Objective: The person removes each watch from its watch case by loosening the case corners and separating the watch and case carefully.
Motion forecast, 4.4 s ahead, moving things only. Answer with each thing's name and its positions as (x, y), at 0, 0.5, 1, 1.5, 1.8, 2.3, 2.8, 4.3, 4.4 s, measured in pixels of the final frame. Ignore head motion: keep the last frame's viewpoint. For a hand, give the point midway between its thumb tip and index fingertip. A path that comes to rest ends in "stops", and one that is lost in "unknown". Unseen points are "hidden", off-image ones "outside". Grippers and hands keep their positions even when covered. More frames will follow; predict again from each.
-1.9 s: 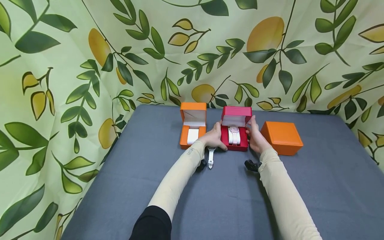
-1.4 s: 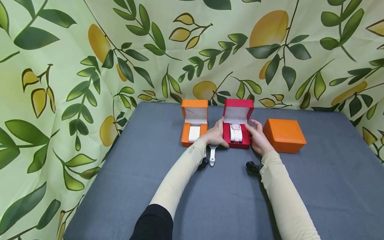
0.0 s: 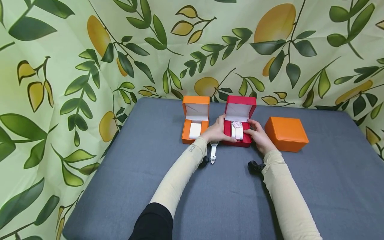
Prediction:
right hand: (250, 125) (246, 127) stops

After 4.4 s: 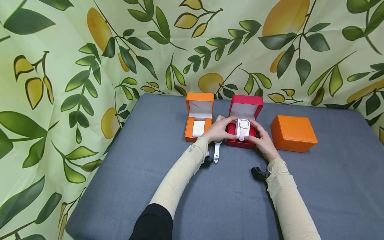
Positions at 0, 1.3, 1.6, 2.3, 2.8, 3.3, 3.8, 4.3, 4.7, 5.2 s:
pink watch: (244, 125) (245, 126) (246, 126) (248, 130) (251, 127) (250, 125) (249, 125) (250, 125) (247, 125) (251, 133)
left hand: (242, 128) (244, 127) (243, 127) (245, 127) (249, 126) (248, 126) (245, 128) (244, 129) (243, 130) (246, 136)
right hand: (250, 127) (252, 125) (253, 125) (255, 126) (259, 125) (260, 124) (253, 125) (252, 126) (252, 126) (252, 133)

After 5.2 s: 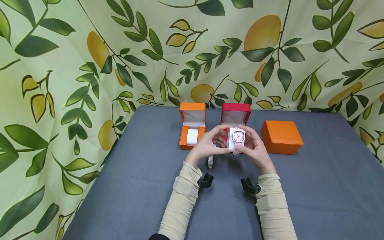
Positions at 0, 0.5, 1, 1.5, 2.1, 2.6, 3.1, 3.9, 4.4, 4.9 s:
pink watch: (238, 137) (238, 139) (238, 137) (238, 137) (237, 137) (238, 136) (236, 134) (237, 143) stops
white watch cushion: (235, 139) (235, 141) (234, 140) (233, 139) (232, 140) (232, 139) (230, 138) (229, 145) stops
left hand: (234, 139) (234, 140) (232, 139) (231, 139) (230, 139) (230, 138) (229, 138) (229, 144) stops
right hand: (240, 137) (240, 139) (240, 138) (240, 137) (238, 137) (237, 137) (239, 138) (234, 144) stops

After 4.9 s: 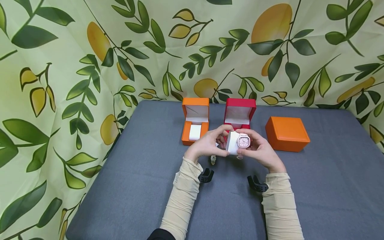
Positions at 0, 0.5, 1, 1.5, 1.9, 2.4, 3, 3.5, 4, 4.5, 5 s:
pink watch: (244, 142) (245, 142) (251, 135) (251, 135) (253, 132) (255, 131) (254, 137) (257, 141) (255, 147) (257, 147) (257, 163)
white watch cushion: (234, 143) (235, 144) (236, 140) (238, 139) (238, 139) (238, 140) (238, 140) (237, 140) (237, 141) (237, 141) (235, 135)
left hand: (235, 143) (235, 143) (234, 140) (235, 139) (235, 139) (236, 138) (236, 139) (235, 139) (236, 139) (235, 139) (233, 134)
right hand: (240, 142) (241, 142) (248, 136) (251, 131) (256, 131) (257, 131) (257, 137) (261, 140) (258, 147) (259, 146) (245, 135)

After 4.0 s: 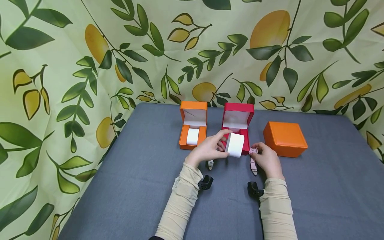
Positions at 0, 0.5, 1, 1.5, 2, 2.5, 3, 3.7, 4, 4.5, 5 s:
pink watch: (253, 152) (254, 152) (256, 167) stops
white watch cushion: (235, 145) (235, 145) (233, 139) (236, 134) (238, 135) (237, 136) (235, 138) stops
left hand: (234, 144) (233, 143) (231, 138) (233, 134) (236, 137) (236, 138) (236, 142) (236, 144) (236, 144) (236, 142) (247, 137)
right hand: (256, 151) (258, 150) (243, 139) (243, 137) (245, 138) (245, 138) (243, 141) (241, 143) (240, 143) (240, 143) (256, 134)

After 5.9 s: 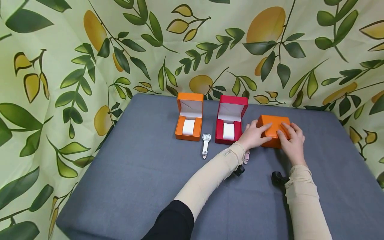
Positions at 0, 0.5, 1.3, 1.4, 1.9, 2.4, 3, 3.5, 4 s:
large orange watch box: (274, 131) (275, 131) (276, 133) (275, 134) (278, 134) (278, 134) (279, 135) stops
left hand: (276, 131) (277, 135) (276, 136) stops
right hand: (285, 127) (283, 132) (285, 133) (285, 135) (284, 141) (283, 140) unknown

